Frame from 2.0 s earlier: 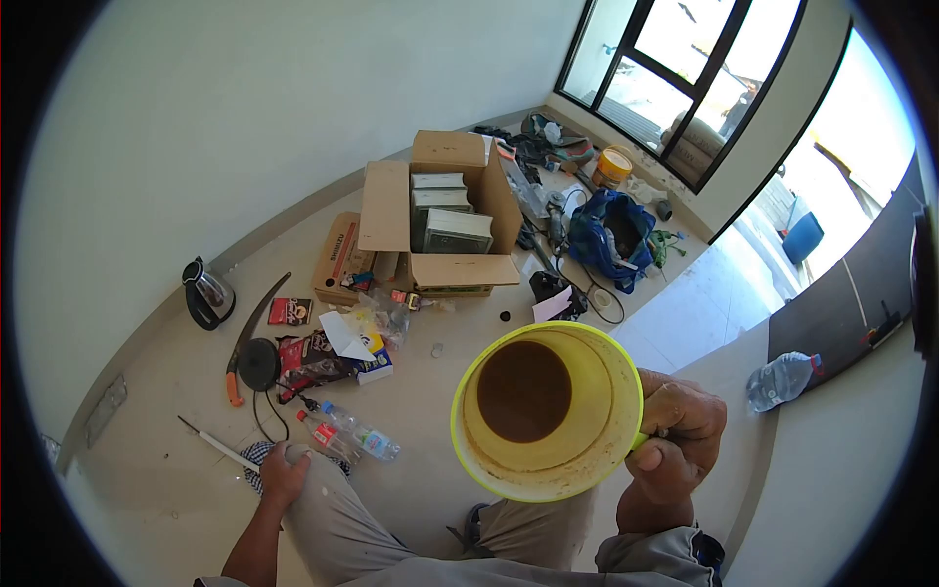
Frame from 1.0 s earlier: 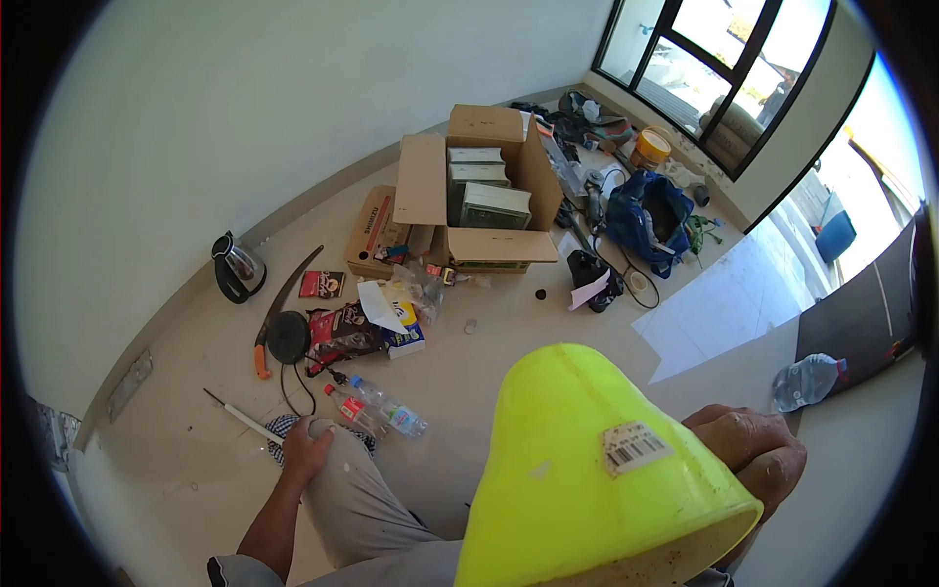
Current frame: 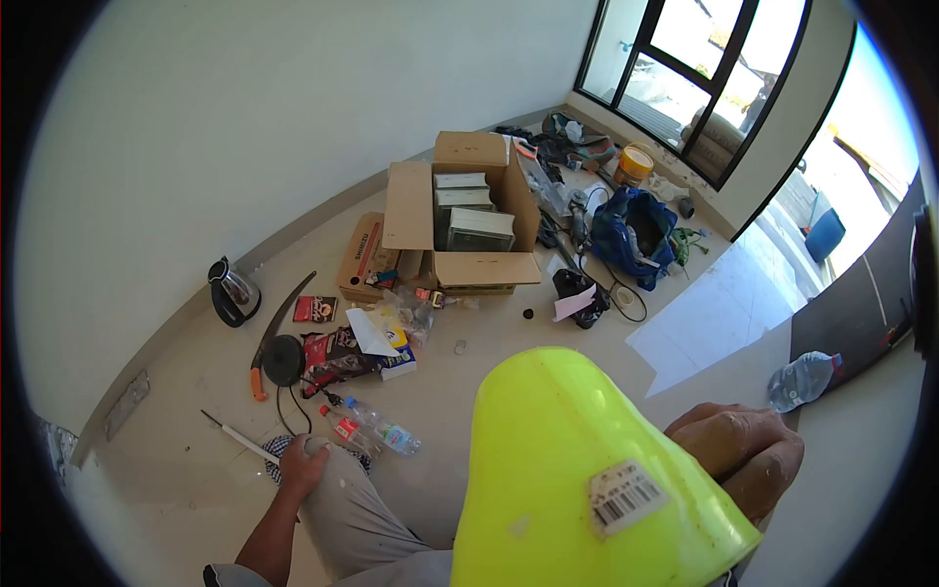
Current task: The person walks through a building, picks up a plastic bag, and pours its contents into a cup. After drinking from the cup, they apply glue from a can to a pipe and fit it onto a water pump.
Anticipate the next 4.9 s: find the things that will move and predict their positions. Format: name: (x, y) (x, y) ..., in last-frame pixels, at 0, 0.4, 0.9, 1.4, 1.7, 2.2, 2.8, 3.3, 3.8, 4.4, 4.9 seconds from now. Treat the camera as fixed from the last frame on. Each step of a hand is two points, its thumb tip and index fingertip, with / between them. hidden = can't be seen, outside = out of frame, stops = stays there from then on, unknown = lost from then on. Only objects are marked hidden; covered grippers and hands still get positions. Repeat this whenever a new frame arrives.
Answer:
yellow plastic mug: (587, 477) (459, 352) (439, 362) (432, 353) stops
short white PVC pipe: hidden hidden hidden hidden hidden hidden (317, 483) (297, 475) (195, 472) hidden hidden
longer white PVC pipe with black band: (252, 445) (252, 445) (252, 445) (252, 445) (252, 445) (290, 459) (295, 470) stops
left hand: (327, 450)/(310, 439) (325, 453)/(305, 439) (314, 475)/(293, 459) (299, 494)/(279, 478) (272, 461)/(282, 467) (327, 477)/(328, 483) (334, 481)/(328, 485) (307, 459)/(307, 464) (165, 430)/(179, 449) unknown
right hand: (718, 549)/(677, 502) (505, 378)/(495, 380) (447, 375)/(444, 379) (440, 367)/(441, 370) (457, 365)/(460, 365) (477, 389)/(479, 390) (452, 398)/(453, 397) (452, 395)/(453, 392) (448, 421)/(446, 426) unknown

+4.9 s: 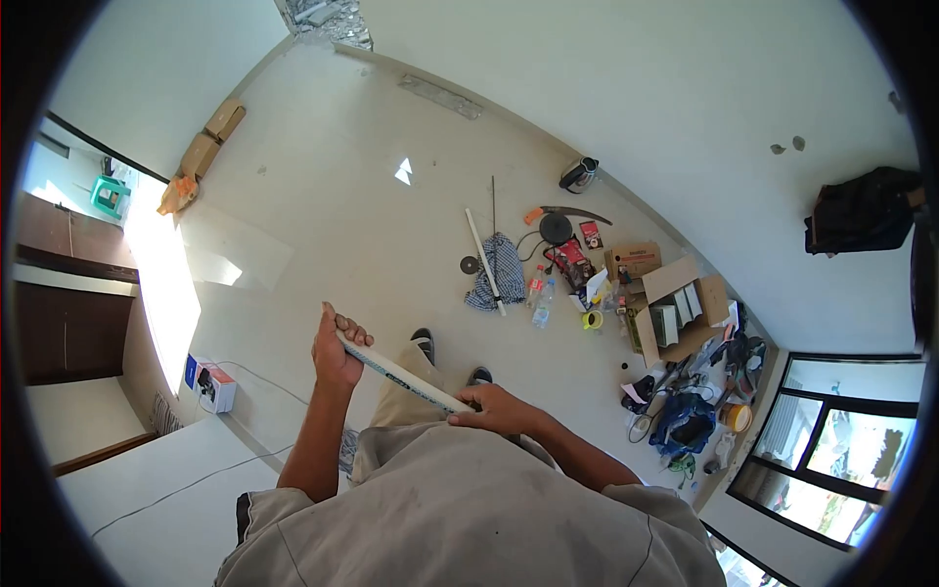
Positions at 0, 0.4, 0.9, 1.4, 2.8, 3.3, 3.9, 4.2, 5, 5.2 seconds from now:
short white PVC pipe: (402, 377) (234, 347) (153, 298) (153, 200) (120, 193) (97, 193) (77, 213) (73, 205) (77, 173) (78, 159)
left hand: (322, 303)/(341, 326) (188, 339)/(198, 342) (128, 316)/(142, 316) (133, 199)/(145, 212) (115, 212)/(118, 215) (92, 215)/(94, 222) (78, 227)/(82, 231) (73, 216)/(74, 222) (76, 181)/(77, 185) (77, 166)/(79, 168)
right hand: (452, 415)/(454, 410) (268, 365)/(280, 356) (164, 276)/(175, 274) (159, 187)/(172, 194) (123, 175)/(125, 179) (97, 175)/(101, 176) (75, 197)/(77, 197) (74, 190)/(75, 190) (78, 161)/(80, 162) (79, 148)/(81, 150)

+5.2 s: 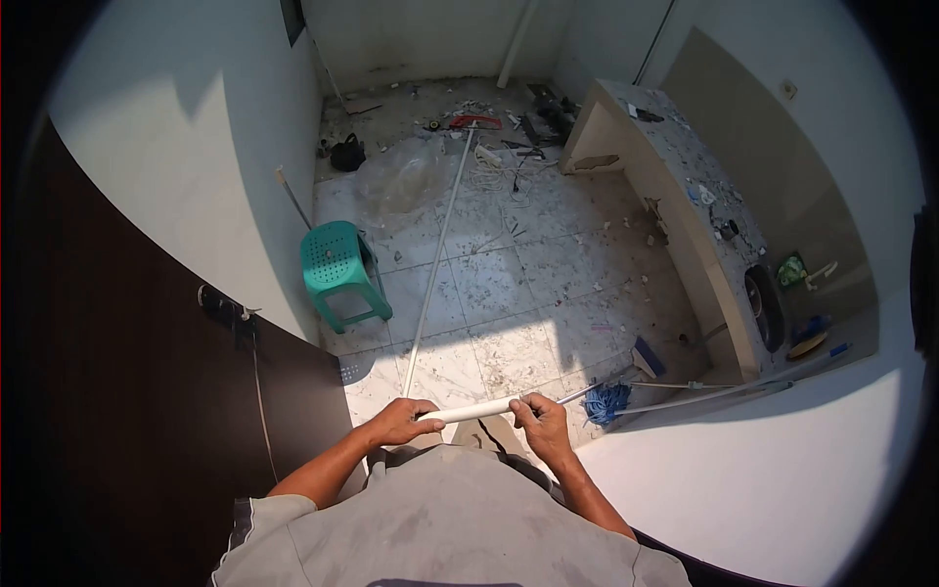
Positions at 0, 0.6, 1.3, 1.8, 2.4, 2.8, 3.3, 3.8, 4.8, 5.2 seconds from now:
short white PVC pipe: (467, 412) (411, 211) (398, 120) (430, 149) (439, 134) (435, 136) (430, 120) (431, 106) (413, 137) (392, 97)
left hand: (444, 428)/(437, 422) (408, 224)/(402, 233) (406, 129)/(399, 132) (436, 155)/(435, 162) (446, 135)/(449, 143) (433, 136)/(439, 141) (436, 123)/(435, 127) (437, 108)/(433, 114) (418, 137)/(416, 140) (398, 96)/(396, 100)
right hand: (513, 403)/(514, 413) (530, 231)/(525, 226) (544, 184)/(544, 187) (541, 169)/(542, 171) (549, 144)/(548, 147) (551, 143)/(550, 143) (545, 128)/(544, 130) (548, 133)/(547, 134) (512, 72)/(509, 74) (496, 68)/(496, 70)

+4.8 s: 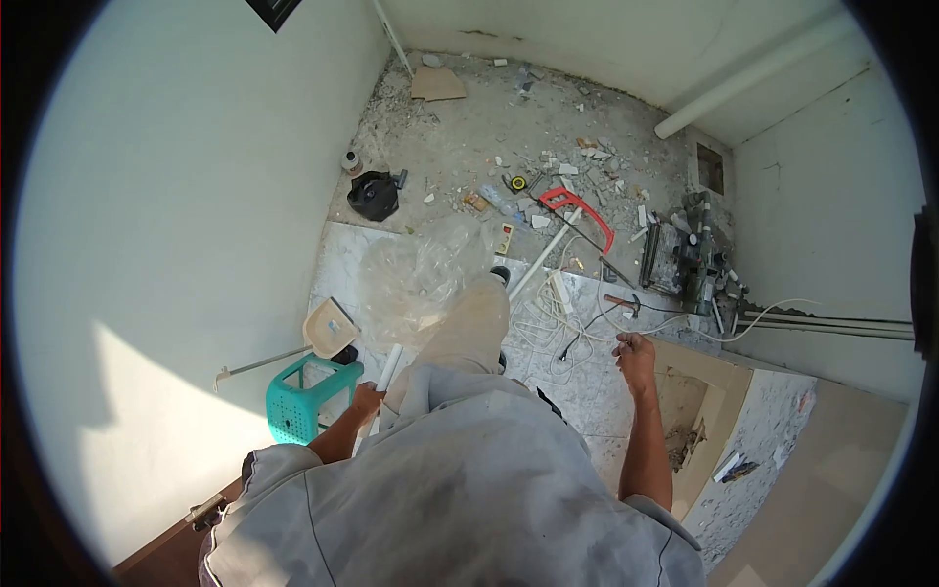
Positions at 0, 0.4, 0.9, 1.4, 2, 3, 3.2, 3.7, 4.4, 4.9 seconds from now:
short white PVC pipe: (383, 382) (371, 280) (401, 70) outside (511, 0) (486, 17) (478, 16) (484, 31) (488, 47) (475, 57)
left hand: (387, 391)/(383, 394) (380, 288)/(375, 293) (405, 80)/(402, 82) outside outside (471, 10)/(475, 9) (464, 7)/(470, 7) (476, 19)/(487, 21) (484, 32)/(499, 40) (465, 46)/(483, 44)
right hand: (622, 344)/(617, 339) (619, 271)/(617, 273) (595, 277)/(594, 282) (588, 91)/(589, 97) (438, 109)/(427, 110) unknown

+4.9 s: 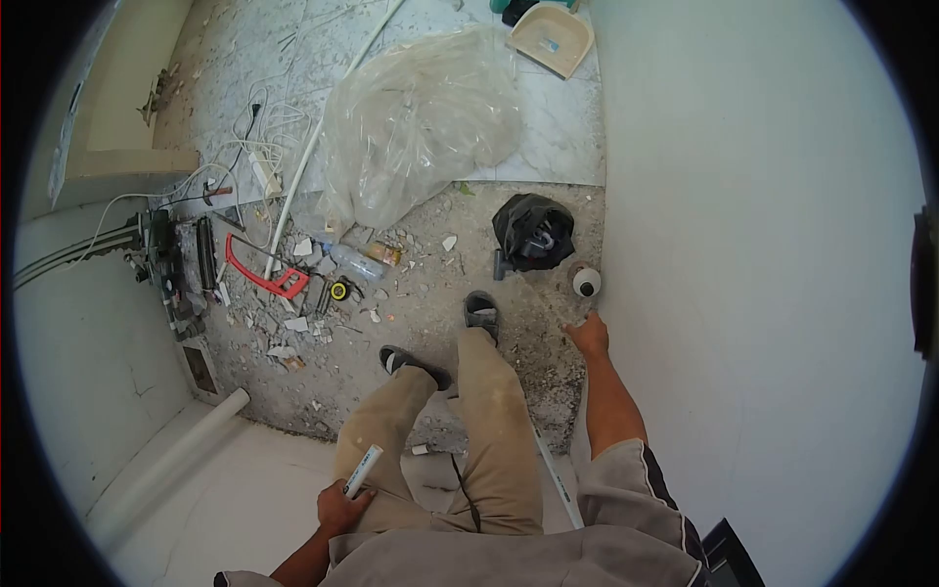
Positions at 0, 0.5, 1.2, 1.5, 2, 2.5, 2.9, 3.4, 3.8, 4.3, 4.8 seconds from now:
short white PVC pipe: (358, 477) (361, 486) (363, 487) (368, 482) (348, 495) (295, 524) (285, 528) (218, 503) (221, 469) (174, 435) (102, 409)
small glue can: (587, 283) (581, 276) (558, 302) (536, 335) (540, 376) (412, 411) (258, 377) (198, 395) (185, 417) (138, 369) (105, 348)
left hand: (374, 496)/(349, 496) (379, 495)/(360, 499) (379, 498)/(361, 502) (376, 494)/(363, 495) (356, 514)/(353, 506) (305, 539)/(306, 532) (287, 530)/(305, 534) (221, 513)/(232, 511) (227, 485)/(229, 480) (178, 450)/(180, 446) (104, 424)/(107, 421)
right hand: (564, 327)/(589, 314) (570, 289)/(600, 272) (547, 313)/(581, 298) (526, 352)/(562, 326) (530, 403)/(573, 356) (397, 437)/(430, 376) (259, 406)/(246, 344) (200, 414)/(187, 371) (190, 434)/(187, 406) (140, 384)/(135, 351) (107, 359)/(101, 332)

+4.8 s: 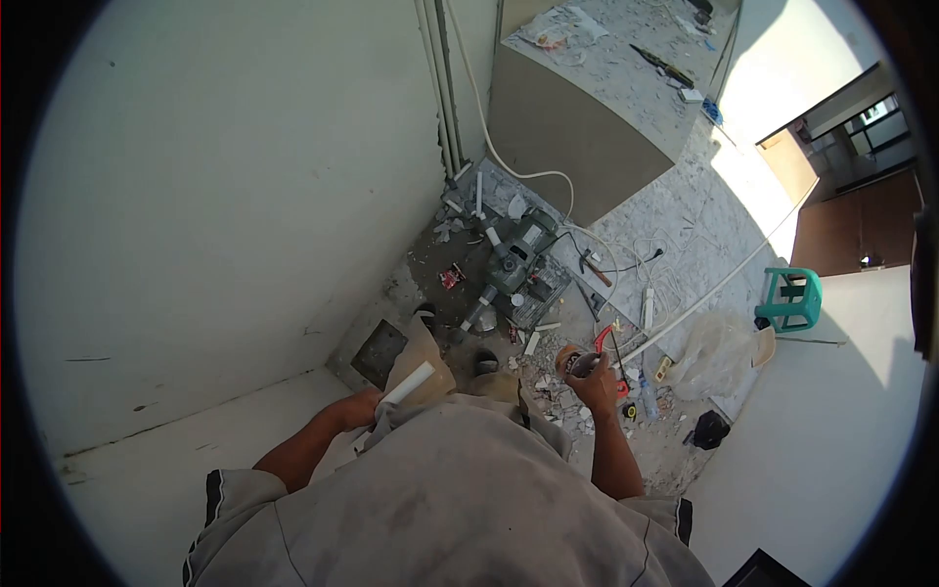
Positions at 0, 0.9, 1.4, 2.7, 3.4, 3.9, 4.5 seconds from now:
short white PVC pipe: (401, 392) (489, 416) (426, 259) (421, 239) (455, 267) stops
small glue can: (577, 362) (571, 368) (567, 326) (559, 301) stops
left hand: (390, 419)/(395, 415) (462, 409)/(466, 406) (433, 266)/(428, 268) (430, 235)/(429, 239) (448, 274)/(454, 270) (437, 274)/(440, 268) (438, 274)/(442, 268)
right hand: (566, 376)/(604, 353) (560, 380)/(594, 374) (559, 330)/(582, 332) (549, 257)/(549, 252) (464, 276)/(473, 271) (473, 283)/(482, 279) (475, 285)/(484, 282)

